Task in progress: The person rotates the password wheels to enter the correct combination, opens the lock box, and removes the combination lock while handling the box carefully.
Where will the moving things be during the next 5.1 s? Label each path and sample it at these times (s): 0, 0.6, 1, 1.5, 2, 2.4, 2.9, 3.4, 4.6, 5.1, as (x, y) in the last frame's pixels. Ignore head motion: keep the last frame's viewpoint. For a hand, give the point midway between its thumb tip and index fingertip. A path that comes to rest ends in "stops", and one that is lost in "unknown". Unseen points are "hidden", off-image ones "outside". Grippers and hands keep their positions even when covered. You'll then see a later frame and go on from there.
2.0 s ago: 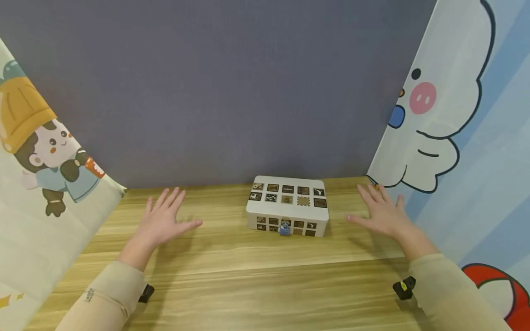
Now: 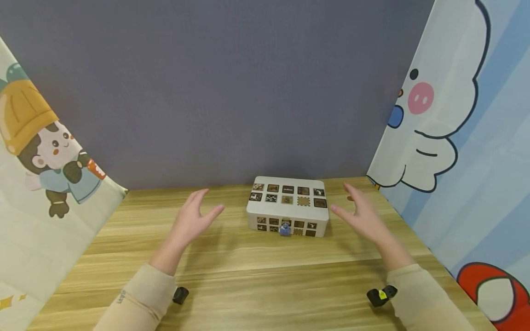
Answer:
left hand: (215, 197) (226, 201) (234, 204) (242, 211) (253, 219) (261, 224) (269, 229) (277, 233) (282, 234) (282, 237)
right hand: (342, 195) (338, 198) (331, 202) (322, 213) (312, 226) (305, 234) (300, 239) (295, 239) stops

